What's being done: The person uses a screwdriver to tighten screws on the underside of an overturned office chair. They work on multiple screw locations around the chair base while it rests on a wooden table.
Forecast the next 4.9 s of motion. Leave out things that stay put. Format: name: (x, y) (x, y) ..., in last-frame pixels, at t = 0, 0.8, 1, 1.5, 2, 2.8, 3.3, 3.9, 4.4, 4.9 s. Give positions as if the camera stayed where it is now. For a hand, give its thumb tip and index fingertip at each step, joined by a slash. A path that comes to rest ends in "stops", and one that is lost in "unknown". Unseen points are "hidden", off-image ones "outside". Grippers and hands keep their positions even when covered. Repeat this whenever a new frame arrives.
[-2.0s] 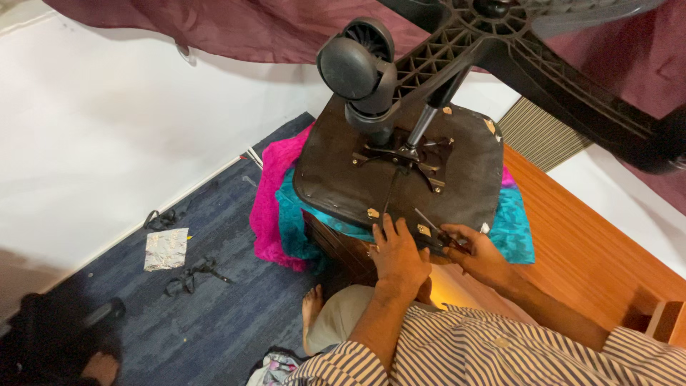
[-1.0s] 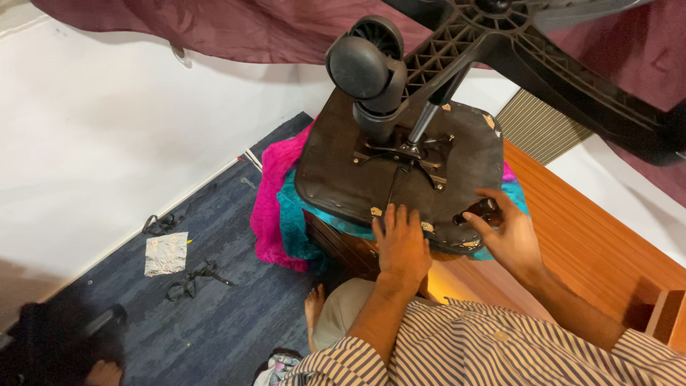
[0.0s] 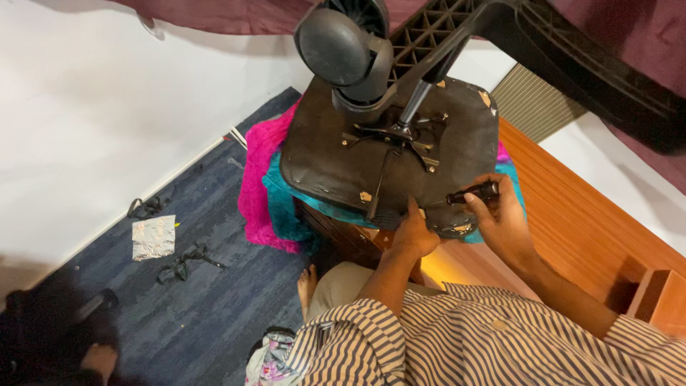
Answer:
screwdriver with dark red handle: (463, 196) (446, 190) (441, 188) (442, 189) (448, 186) (447, 191) (444, 187) (453, 178) (457, 181) (451, 191)
left hand: (433, 236)/(406, 197) (446, 239)/(407, 203) (436, 233)/(408, 200) (443, 204)/(436, 184) (453, 200)/(436, 191) (460, 203)/(447, 189) (456, 195)/(445, 188) (459, 193)/(452, 180) (458, 187)/(453, 178) (461, 199)/(455, 183)
right hand: (469, 198)/(480, 185) (449, 186)/(450, 161) (450, 191)/(445, 163) (458, 194)/(438, 179) (457, 179)/(466, 172) (448, 179)/(462, 181) (450, 184)/(471, 184) (458, 179)/(450, 153) (458, 187)/(459, 170) (460, 189)/(465, 177)

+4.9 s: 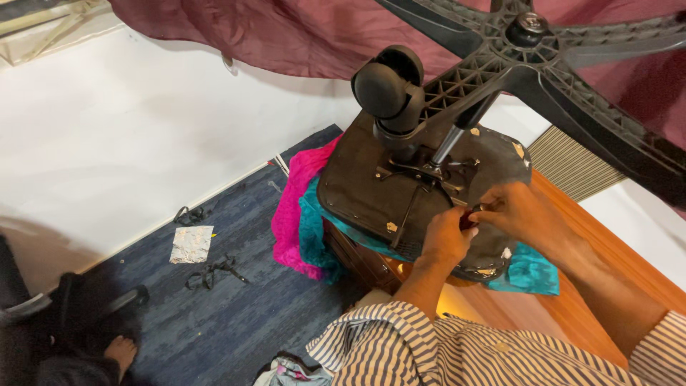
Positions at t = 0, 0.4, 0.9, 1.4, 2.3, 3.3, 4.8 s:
screwdriver with dark red handle: (467, 220) (469, 216) (458, 226) (453, 230) (461, 227) (455, 226) (461, 222)
left hand: (477, 229)/(472, 213) (479, 233)/(472, 215) (467, 242)/(456, 232) (452, 246)/(440, 234) (461, 239)/(457, 229) (454, 238)/(445, 238) (471, 232)/(455, 225)
right hand: (475, 217)/(481, 207) (467, 220)/(468, 209) (455, 219)/(471, 236) (449, 224)/(468, 236) (468, 239)/(454, 234) (453, 221)/(473, 225) (463, 204)/(477, 211)

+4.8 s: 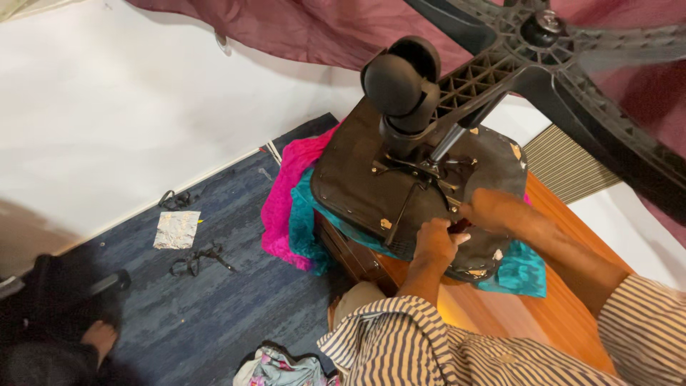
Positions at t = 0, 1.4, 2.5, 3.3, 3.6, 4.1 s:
left hand: (469, 236)/(452, 228) (474, 236)/(460, 218) (474, 239)/(460, 223) (478, 235)/(470, 216) (478, 235)/(469, 219) (472, 233)/(462, 214)
right hand: (463, 208)/(475, 215) (466, 220)/(464, 214) (469, 224)/(468, 217) (476, 225)/(461, 211) (474, 220)/(467, 214) (473, 224)/(458, 205)

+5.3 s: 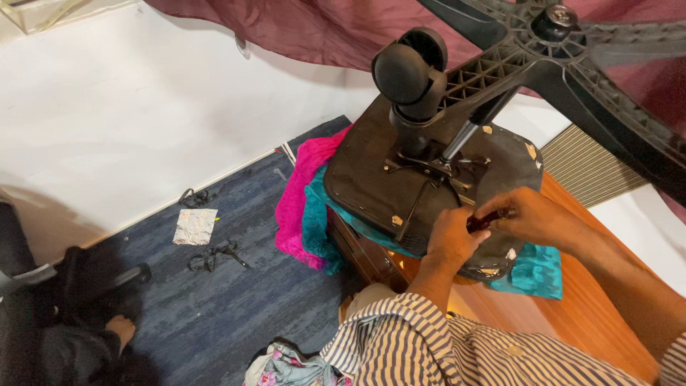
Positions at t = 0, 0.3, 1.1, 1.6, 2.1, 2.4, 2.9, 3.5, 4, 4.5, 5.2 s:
screwdriver with dark red handle: (479, 222) (477, 222) (479, 229) (431, 195) (427, 208) (425, 210) (420, 208) (416, 212) (415, 213) (416, 205) (420, 200)
left hand: (488, 233)/(477, 219) (493, 234)/(480, 215) (486, 246)/(476, 223) (403, 221)/(395, 207) (408, 233)/(392, 211) (409, 232)/(396, 215) (416, 231)/(406, 222) (415, 234)/(406, 229) (421, 219)/(417, 211) (427, 219)/(416, 208) (428, 213)/(421, 200)
right hand: (489, 225)/(478, 216) (492, 224)/(473, 210) (483, 233)/(477, 221) (439, 196)/(441, 178) (425, 207)/(428, 196) (423, 208)/(425, 196) (412, 200)/(424, 191) (414, 205)/(421, 203) (425, 224)/(417, 206) (417, 204)/(433, 203) (420, 202)/(412, 188)

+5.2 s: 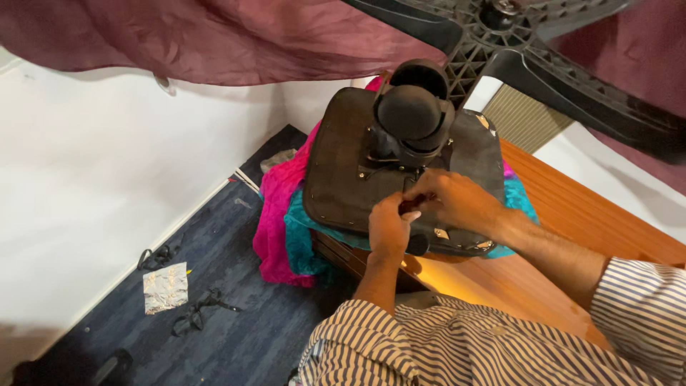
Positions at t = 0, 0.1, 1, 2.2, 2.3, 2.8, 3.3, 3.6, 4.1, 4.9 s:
right hand: (417, 210)/(404, 196) (412, 206)/(411, 180) (411, 202)/(412, 184) (414, 197)/(413, 187) (413, 201)/(403, 186) (409, 198)/(410, 180) (417, 193)/(416, 187) (414, 195)/(414, 180) (419, 194)/(416, 190) (415, 205)/(408, 200)

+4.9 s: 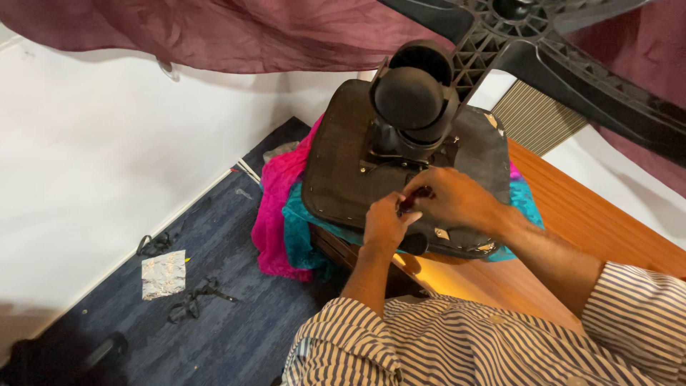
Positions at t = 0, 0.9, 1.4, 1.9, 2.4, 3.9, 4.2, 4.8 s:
left hand: (418, 216)/(404, 201) (398, 219)/(391, 218) (404, 222)/(395, 217) (421, 212)/(409, 202) (431, 204)/(418, 195) (429, 205)/(417, 192) (429, 209)/(423, 189) (429, 205)/(419, 193)
right hand: (416, 204)/(408, 198) (405, 202)/(408, 195) (426, 210)/(400, 213) (404, 181)/(436, 212) (421, 186)/(429, 186) (424, 189)/(444, 191) (418, 199)/(413, 186) (424, 183)/(433, 187)

